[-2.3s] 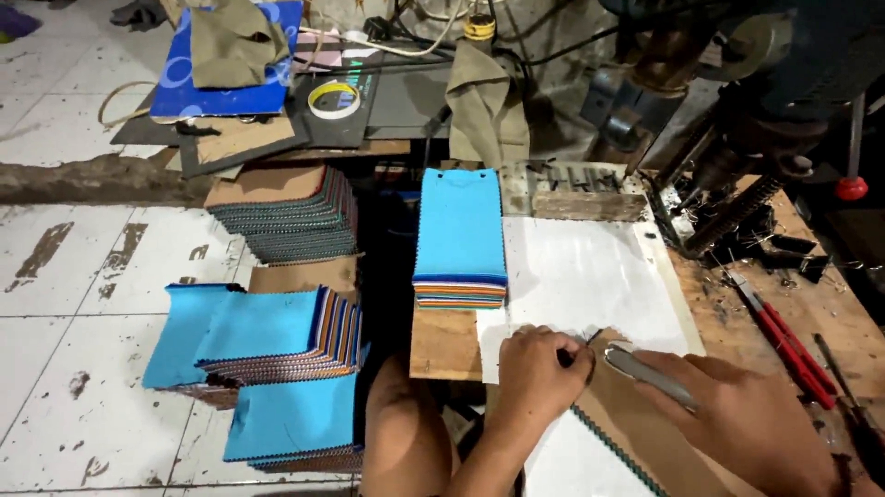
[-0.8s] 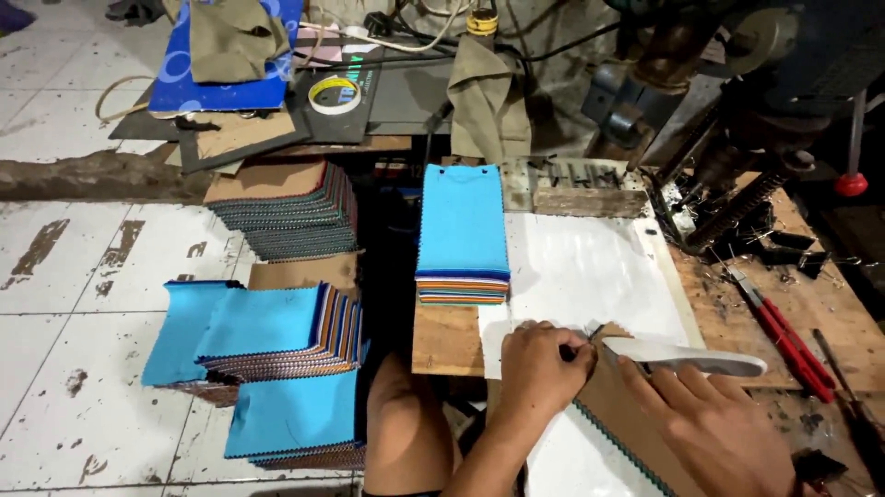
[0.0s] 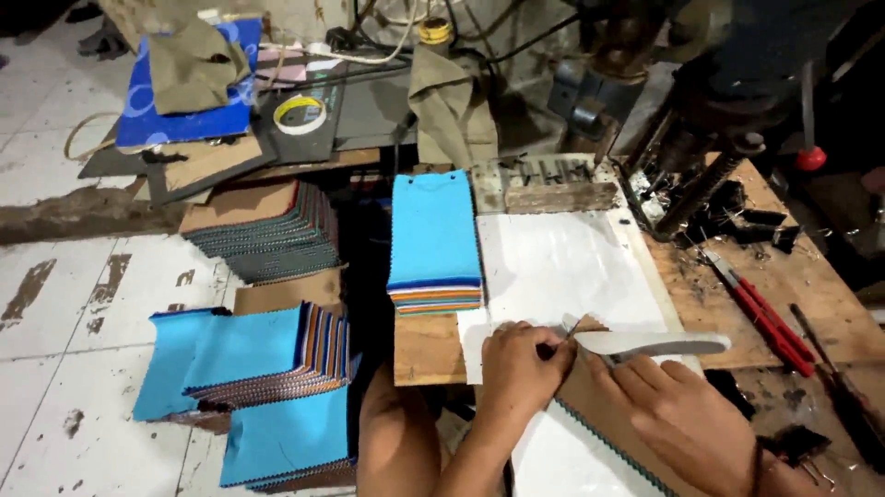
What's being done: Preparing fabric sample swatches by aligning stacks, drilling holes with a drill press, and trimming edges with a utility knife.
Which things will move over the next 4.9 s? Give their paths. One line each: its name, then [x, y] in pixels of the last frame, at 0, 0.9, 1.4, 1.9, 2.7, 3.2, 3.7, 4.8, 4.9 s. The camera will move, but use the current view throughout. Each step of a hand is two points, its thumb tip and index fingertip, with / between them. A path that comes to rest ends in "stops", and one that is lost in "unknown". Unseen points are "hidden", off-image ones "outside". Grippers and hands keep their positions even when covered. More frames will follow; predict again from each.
grey and white stapler: [642, 347] [618, 344] [675, 360] [656, 352] [653, 354] [654, 350] [651, 343] [628, 352] [624, 350]
tan-topped fabric swatch bundle: [615, 414] [626, 414] [642, 412] [625, 413] [619, 413] [620, 414] [622, 415] [636, 419] [635, 418]
right hand: [636, 395]/[591, 355] [626, 354]/[620, 339] [671, 365]/[667, 349] [633, 390]/[616, 355] [630, 401]/[611, 360] [641, 394]/[607, 359] [624, 378]/[603, 358] [626, 368]/[617, 342] [621, 366]/[614, 339]

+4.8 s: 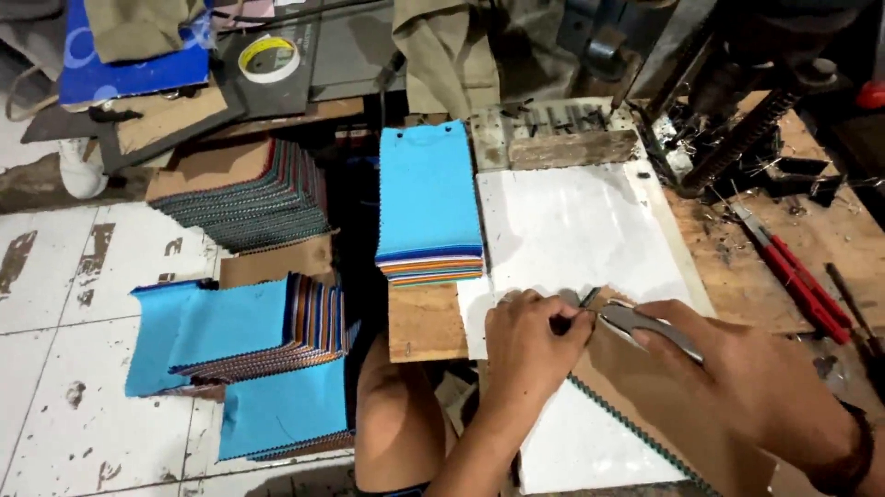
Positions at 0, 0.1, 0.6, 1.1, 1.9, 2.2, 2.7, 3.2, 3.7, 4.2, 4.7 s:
grey and white stapler: [650, 329] [645, 326] [646, 327] [650, 326] [661, 345] [677, 340] [683, 337] [627, 320] [653, 332] [642, 336] [636, 337]
tan-topped fabric swatch bundle: [657, 400] [655, 399] [653, 395] [658, 395] [651, 404] [639, 401] [643, 406] [666, 413] [661, 408] [654, 401] [646, 399]
right hand: [648, 347]/[637, 316] [642, 345]/[633, 313] [641, 335]/[630, 316] [665, 335]/[644, 319] [635, 374]/[641, 332] [650, 377]/[628, 332] [666, 386]/[620, 333] [627, 339]/[633, 313] [648, 340]/[648, 327] [640, 366]/[645, 328] [632, 367]/[630, 317]

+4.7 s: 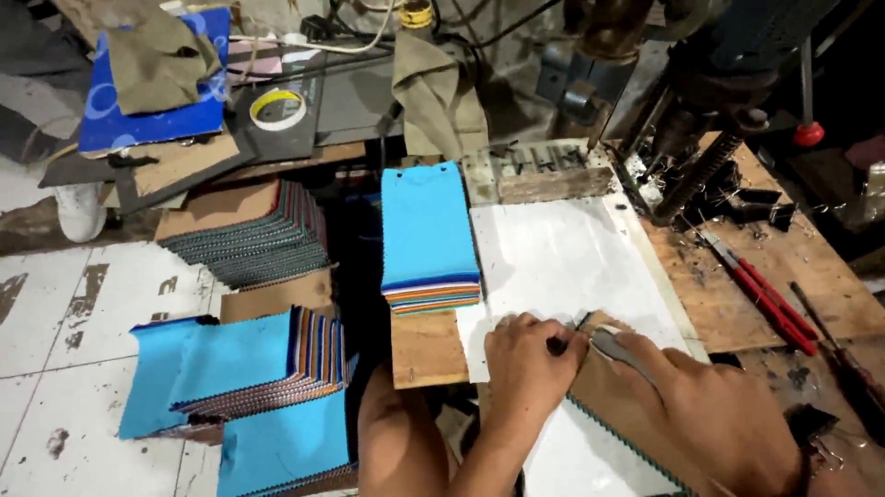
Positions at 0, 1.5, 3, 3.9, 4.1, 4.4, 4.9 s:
grey and white stapler: [622, 352] [629, 345] [807, 333] [817, 338] stops
tan-topped fabric swatch bundle: [636, 411] [653, 419] [712, 404] [672, 368] [674, 350] [686, 349] [696, 342]
left hand: [582, 333]/[571, 342] [582, 335]/[574, 343] [589, 393]/[589, 365] [642, 491]/[655, 472] [625, 465]/[624, 425] [604, 320]/[550, 302] [620, 260]/[573, 253]
right hand: [621, 381]/[616, 334] [625, 347]/[629, 345] [795, 317]/[785, 298] [725, 468]/[726, 450] [702, 450]/[706, 433] [714, 457]/[707, 428] [713, 445]/[707, 428]

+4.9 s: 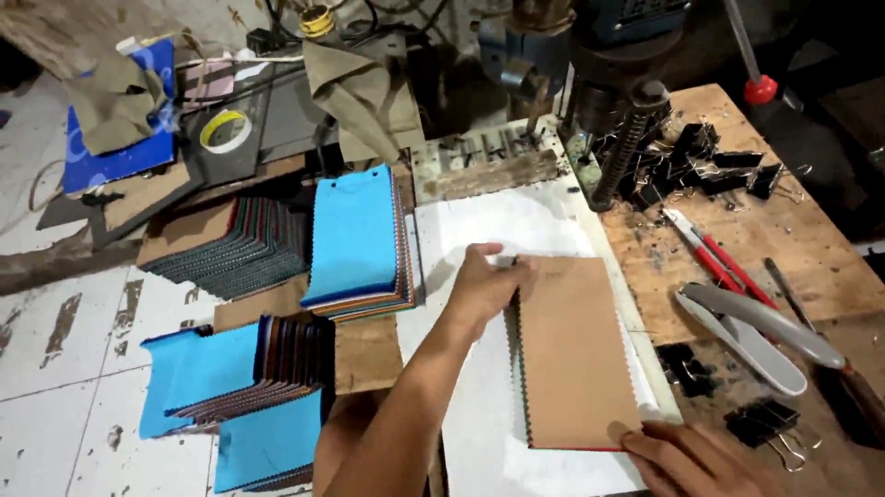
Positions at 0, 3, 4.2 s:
tan-topped fabric swatch bundle: [575, 352] [430, 362] hidden
left hand: [535, 258]/[504, 250] [340, 467]/[339, 428] [224, 454]/[216, 471]
right hand: [634, 449]/[626, 433] [350, 481]/[371, 458] [303, 460]/[302, 459]

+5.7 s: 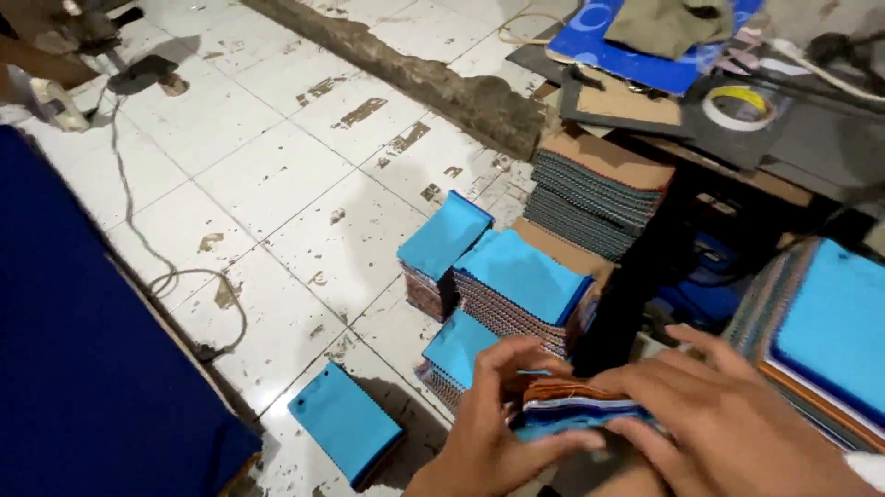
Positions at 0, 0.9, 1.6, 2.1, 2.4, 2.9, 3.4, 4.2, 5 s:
blue-topped fabric swatch bundle: [581, 410] outside outside outside outside outside outside outside outside
left hand: [589, 438]/[540, 343] outside outside outside outside outside outside outside outside
right hand: [613, 427]/[590, 390] outside outside outside outside outside outside outside outside

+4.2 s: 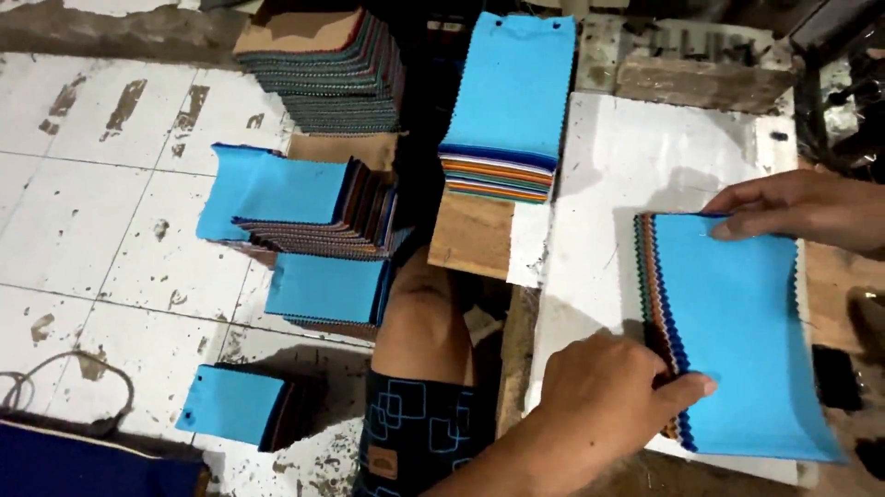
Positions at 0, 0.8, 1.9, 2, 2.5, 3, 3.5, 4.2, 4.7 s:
blue-topped fabric swatch bundle: [736, 334] [759, 328] [746, 331] [742, 330] [742, 328] [748, 331] [715, 322] [726, 320] [722, 320]
left hand: [712, 382]/[633, 418] [748, 280]/[659, 231] [682, 242]/[636, 220] [680, 226]/[634, 210] [698, 300]/[635, 240] [701, 305]/[636, 246] [652, 431]/[651, 406] [677, 458]/[706, 431] [672, 457]/[701, 445]
right hand: [708, 228]/[691, 232] outside/[828, 215] [792, 278]/[795, 218] [789, 278]/[798, 217] [808, 265]/[807, 213] [829, 278]/[831, 217] [743, 456]/[729, 410] [745, 435]/[726, 406] [736, 445]/[727, 415]

